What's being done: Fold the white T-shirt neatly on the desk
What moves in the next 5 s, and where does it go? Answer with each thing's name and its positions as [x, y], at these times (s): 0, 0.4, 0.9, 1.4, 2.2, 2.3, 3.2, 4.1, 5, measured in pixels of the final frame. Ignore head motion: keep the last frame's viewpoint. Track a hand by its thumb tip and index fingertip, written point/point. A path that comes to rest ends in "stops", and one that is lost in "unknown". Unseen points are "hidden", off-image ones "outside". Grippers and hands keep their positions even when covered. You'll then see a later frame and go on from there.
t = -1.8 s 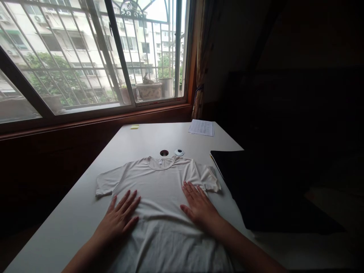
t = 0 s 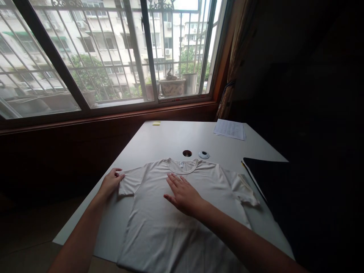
left hand: [124, 174]/[122, 171] [119, 173]/[118, 169] [118, 173]/[117, 169] [131, 195]/[134, 185] [121, 200]/[123, 192] [127, 192]/[128, 187] [144, 171]/[144, 164] [210, 172]/[208, 162] unknown
right hand: [164, 196]/[166, 179] [136, 189]/[139, 175] [137, 189]/[137, 176] [136, 189]/[137, 176] [153, 174]/[153, 164] [156, 172]/[156, 164] [201, 173]/[200, 165] [236, 186]/[238, 175] [229, 189]/[235, 179]

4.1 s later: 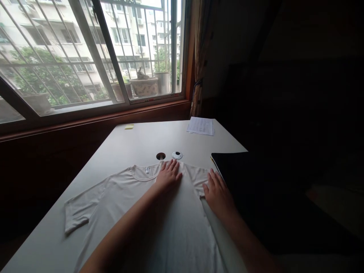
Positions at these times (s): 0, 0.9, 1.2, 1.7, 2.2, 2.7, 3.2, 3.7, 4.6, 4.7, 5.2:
right hand: [204, 184]/[206, 173] [200, 188]/[205, 176] [200, 188]/[205, 176] [207, 185]/[209, 175] [194, 190]/[194, 177] [203, 187]/[205, 175] [204, 185]/[207, 175] [205, 186]/[207, 174] [202, 186]/[202, 175] stops

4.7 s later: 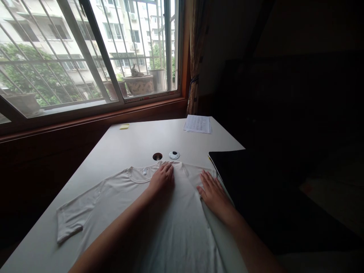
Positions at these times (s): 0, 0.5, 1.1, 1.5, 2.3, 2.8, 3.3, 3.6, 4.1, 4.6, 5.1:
left hand: [173, 174]/[175, 167] [176, 173]/[174, 162] [191, 180]/[192, 169] [189, 175]/[190, 165] unknown

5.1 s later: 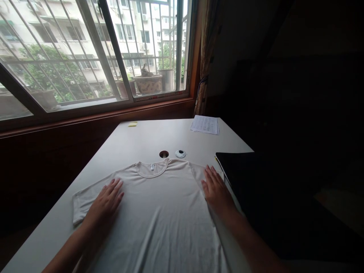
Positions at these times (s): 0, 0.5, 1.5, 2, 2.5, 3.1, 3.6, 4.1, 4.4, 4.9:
white T-shirt: [159, 227] [158, 224] [163, 197] [163, 192] [163, 191] [163, 189] [164, 188] [164, 186] [161, 190] [162, 199]
left hand: [122, 195]/[124, 183] [125, 185]/[125, 174] [136, 160]/[135, 153] unknown
right hand: [203, 182]/[203, 171] [181, 174]/[183, 164] unknown

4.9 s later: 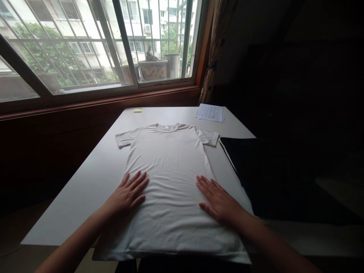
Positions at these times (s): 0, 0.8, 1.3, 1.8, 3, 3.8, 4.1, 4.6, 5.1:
white T-shirt: [169, 173] [171, 178] [171, 179] [171, 177] [172, 177] [170, 178] [171, 180] [169, 179] [166, 188]
left hand: [144, 198]/[150, 180] [141, 219]/[148, 199] [141, 207]/[146, 191] [143, 199]/[147, 183] [142, 195]/[146, 179] [149, 228]/[152, 205] [131, 220]/[137, 201] [117, 205]/[117, 185] [109, 210]/[115, 191]
right hand: [201, 204]/[195, 183] [221, 223]/[217, 198] [228, 205]/[218, 188] [218, 199]/[210, 184] [225, 218]/[219, 193] [207, 228]/[200, 203] [210, 211]/[203, 196] [206, 196]/[203, 194] [205, 187]/[199, 182]

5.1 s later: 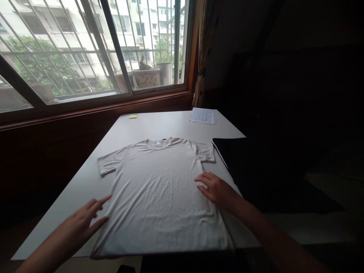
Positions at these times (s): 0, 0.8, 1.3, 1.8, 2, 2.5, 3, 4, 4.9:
white T-shirt: [163, 190] [161, 189] [160, 189] [160, 190] [160, 190] [158, 187] [158, 183] stops
left hand: [106, 216]/[111, 197] [131, 152]/[128, 147] [131, 152]/[128, 148] [131, 152]/[128, 147] [137, 151]/[136, 145] [181, 148]/[182, 140] [190, 150]/[189, 142] [185, 163]/[189, 157] [168, 157]/[173, 151]
right hand: [199, 186]/[194, 182] [191, 148]/[192, 143] [203, 144]/[203, 143] unknown

